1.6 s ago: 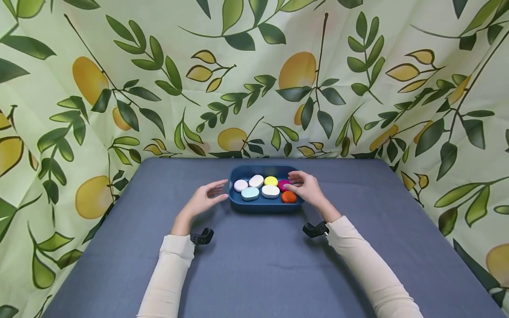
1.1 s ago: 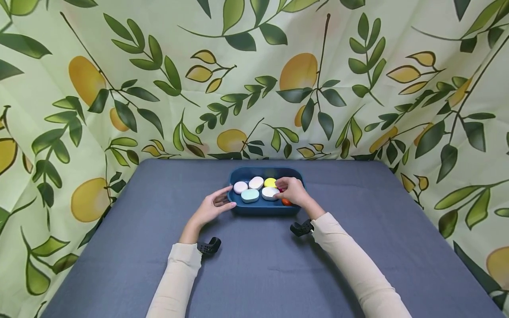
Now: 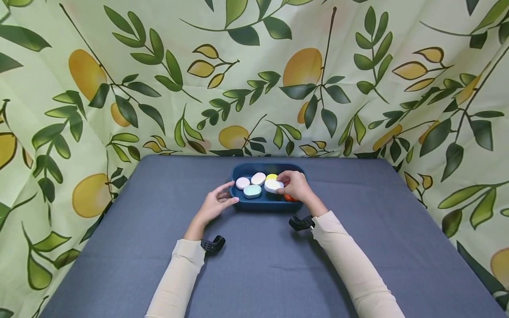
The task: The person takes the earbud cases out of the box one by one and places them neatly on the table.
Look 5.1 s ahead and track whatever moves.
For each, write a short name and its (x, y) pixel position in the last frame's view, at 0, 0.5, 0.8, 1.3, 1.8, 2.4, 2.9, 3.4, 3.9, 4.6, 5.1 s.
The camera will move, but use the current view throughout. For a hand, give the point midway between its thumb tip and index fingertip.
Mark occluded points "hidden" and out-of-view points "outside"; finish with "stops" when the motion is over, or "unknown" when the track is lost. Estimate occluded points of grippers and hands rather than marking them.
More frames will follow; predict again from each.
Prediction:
white oval earbud case: (274, 186) (269, 194) (263, 204) (254, 217) (249, 223) stops
left hand: (238, 191) (238, 191) (237, 191) (238, 191) (236, 191) (238, 191) (238, 191) (238, 182) stops
right hand: (279, 187) (275, 196) (269, 205) (258, 219) (253, 225) (254, 221) (264, 194) (262, 190) (260, 192) (258, 194) (261, 189)

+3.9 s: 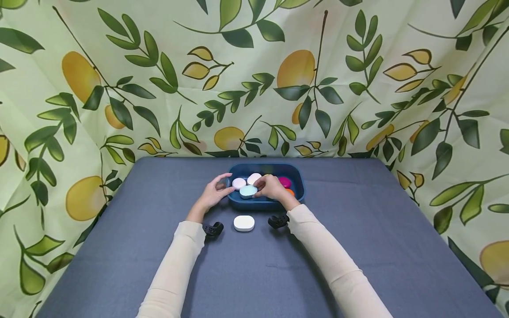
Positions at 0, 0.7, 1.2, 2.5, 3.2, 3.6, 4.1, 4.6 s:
mint green oval earbud case: (248, 192) (249, 192) (252, 187) (260, 204) (251, 230) (246, 238) stops
right hand: (255, 193) (254, 194) (257, 189) (267, 207) (257, 234) (253, 242) stops

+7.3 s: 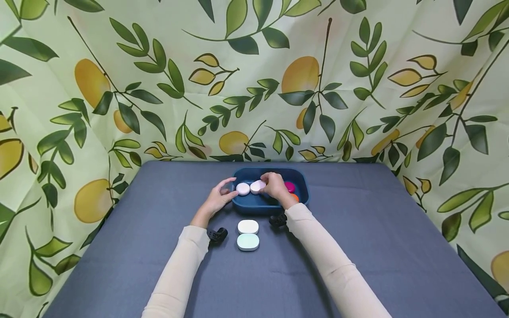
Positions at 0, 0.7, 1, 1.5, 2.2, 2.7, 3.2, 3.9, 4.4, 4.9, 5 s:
pale pink oval earbud case: (258, 186) (258, 188) (258, 188) (260, 183) (263, 187) (260, 198) (258, 214) (251, 245) (249, 257) stops
right hand: (262, 185) (262, 188) (262, 188) (264, 184) (267, 189) (265, 200) (262, 219) (255, 249) (252, 262) stops

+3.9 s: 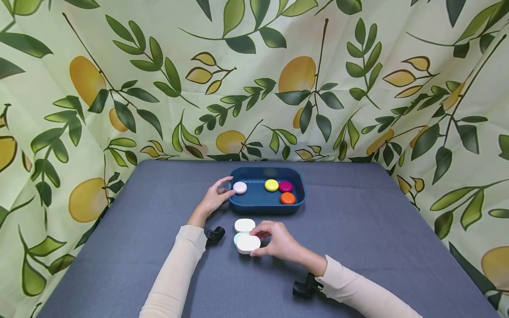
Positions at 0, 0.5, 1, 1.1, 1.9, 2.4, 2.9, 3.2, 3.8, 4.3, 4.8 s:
pale pink oval earbud case: (248, 244) (246, 256) stops
right hand: (252, 248) (249, 261) (249, 265) (250, 264) (252, 251) (265, 220) (265, 198) (255, 195) (243, 187) stops

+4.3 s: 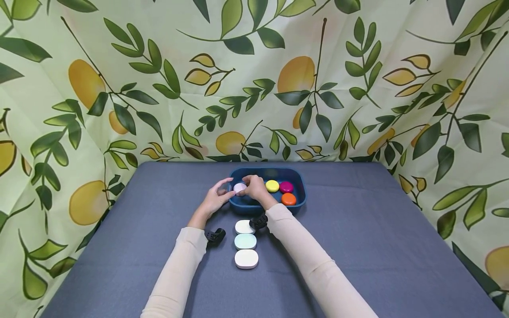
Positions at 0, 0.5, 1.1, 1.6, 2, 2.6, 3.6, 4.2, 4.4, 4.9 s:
lavender round earbud case: (240, 189) (240, 189) (241, 187) (247, 187) (253, 191) (260, 209) (265, 229) stops
right hand: (241, 187) (241, 189) (242, 187) (248, 189) (254, 193) (262, 211) (268, 232) stops

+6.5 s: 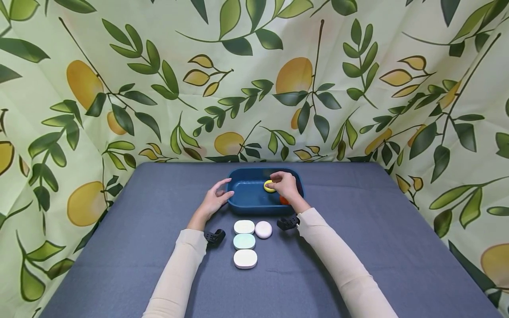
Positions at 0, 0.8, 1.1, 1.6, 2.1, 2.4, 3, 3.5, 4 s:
yellow round earbud case: (270, 186) (269, 186) (269, 187) (268, 185) (266, 186) (269, 191) (272, 209) (272, 229) (269, 244)
right hand: (271, 182) (271, 185) (271, 187) (270, 185) (268, 186) (272, 191) (274, 211) (273, 232) (271, 247)

